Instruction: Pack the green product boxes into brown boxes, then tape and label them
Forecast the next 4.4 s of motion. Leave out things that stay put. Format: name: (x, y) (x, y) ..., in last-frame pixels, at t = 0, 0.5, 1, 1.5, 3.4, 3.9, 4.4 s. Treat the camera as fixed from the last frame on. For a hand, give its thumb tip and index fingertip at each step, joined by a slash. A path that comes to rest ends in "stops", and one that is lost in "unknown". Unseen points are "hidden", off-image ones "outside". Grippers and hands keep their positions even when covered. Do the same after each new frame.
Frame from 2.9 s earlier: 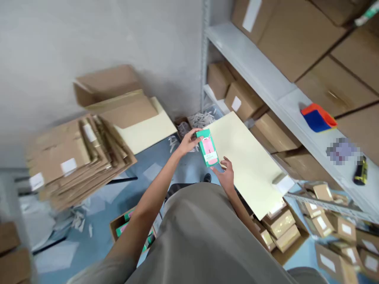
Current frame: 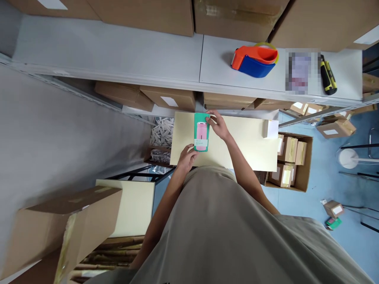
green product box with pink picture: (201, 132) (204, 131) (207, 133) (204, 134) (184, 144) (192, 143) (183, 130)
right hand: (206, 116)/(204, 114) (206, 117)/(210, 112) (210, 118)/(210, 116) (208, 118)/(208, 117) (182, 166)/(178, 167) (195, 136)/(193, 131) (186, 124)/(183, 117)

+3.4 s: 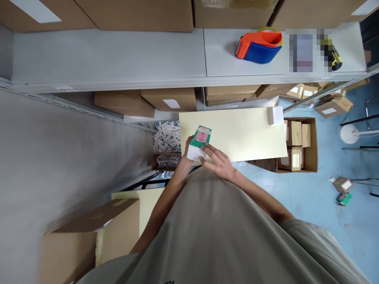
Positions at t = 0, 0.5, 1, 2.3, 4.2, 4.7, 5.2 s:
green product box with pink picture: (200, 140) (203, 141) (190, 130) stops
small brown cardboard box with white labels: hidden hidden outside outside (244, 140) (250, 137) (256, 135)
right hand: (202, 163)/(198, 164) (206, 133)/(202, 128) (193, 123)/(188, 116) outside unknown

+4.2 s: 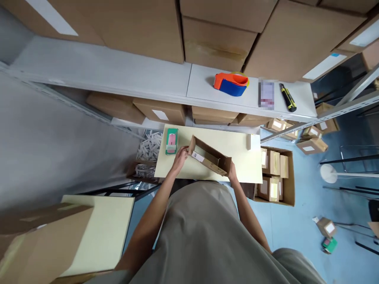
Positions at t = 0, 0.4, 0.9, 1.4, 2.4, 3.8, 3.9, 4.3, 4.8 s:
small brown cardboard box with white labels: (210, 156) (211, 156) (214, 155) (214, 156) (213, 158) (214, 160) (216, 161) (211, 157) (209, 157)
left hand: (187, 148)/(189, 148) (197, 153)/(195, 144) (200, 162)/(197, 153) (201, 156)/(198, 150) (200, 153)/(199, 152) (200, 161)/(202, 155) (202, 165)/(202, 154) (200, 154)/(197, 149) (202, 146)/(194, 135)

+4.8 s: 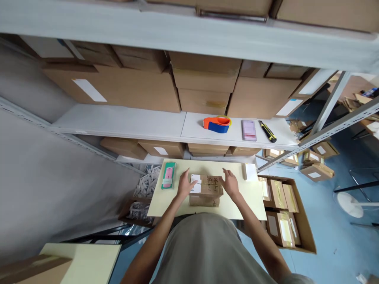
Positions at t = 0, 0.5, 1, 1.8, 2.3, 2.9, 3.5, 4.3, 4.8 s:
orange and blue tape dispenser: (217, 125) (216, 125) (213, 161) (204, 196) (205, 199) (210, 190) (211, 182) (212, 183) (248, 184)
left hand: (198, 178)/(191, 168) (207, 152)/(209, 146) (204, 183)/(203, 178) (200, 192)/(198, 183) (197, 189)/(197, 190) (188, 181)/(188, 184) (189, 180)/(188, 183) (199, 179)/(202, 173) (204, 181)/(202, 174)
right hand: (221, 175)/(222, 168) (218, 131)/(219, 123) (208, 167)/(210, 165) (203, 204)/(207, 199) (206, 209)/(209, 200) (208, 193)/(217, 195) (207, 186)/(216, 186) (205, 188)/(214, 189) (243, 189)/(253, 189)

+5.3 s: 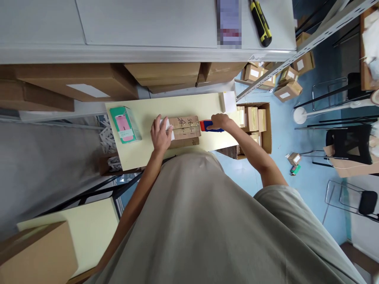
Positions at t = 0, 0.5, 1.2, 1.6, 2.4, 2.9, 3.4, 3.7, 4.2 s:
small brown cardboard box with white labels: (182, 130) (180, 130) (177, 130) (175, 130) (175, 131) (173, 134) (173, 134) (173, 133) (177, 134)
orange and blue tape dispenser: (212, 125) (215, 123) (215, 127) (215, 127) (213, 123) (169, 20) (159, 7) stops
left hand: (173, 125)/(168, 118) (172, 129)/(159, 118) (163, 133)/(163, 135) (162, 147)/(161, 140) (165, 135)/(155, 129) (174, 68)/(165, 35) (152, 119)/(145, 111) (155, 130)/(153, 129) (158, 133)/(157, 140)
right hand: (208, 130)/(213, 125) (211, 127)/(215, 125) (192, 127)/(195, 128) (197, 140)/(192, 138) (210, 129)/(210, 127) (171, 45)/(173, 22) (186, 74)/(185, 64) (191, 130)/(191, 128) (195, 130)/(199, 126)

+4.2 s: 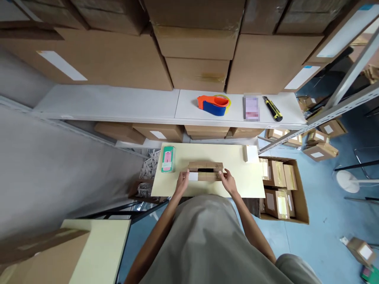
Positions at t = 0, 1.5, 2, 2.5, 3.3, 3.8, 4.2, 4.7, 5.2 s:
small brown cardboard box with white labels: (205, 171) outside outside outside outside outside outside outside (136, 207)
crumpled white packing paper: hidden outside outside (40, 276) outside outside outside outside (151, 206)
left hand: (190, 168)/(188, 174) outside outside outside unknown

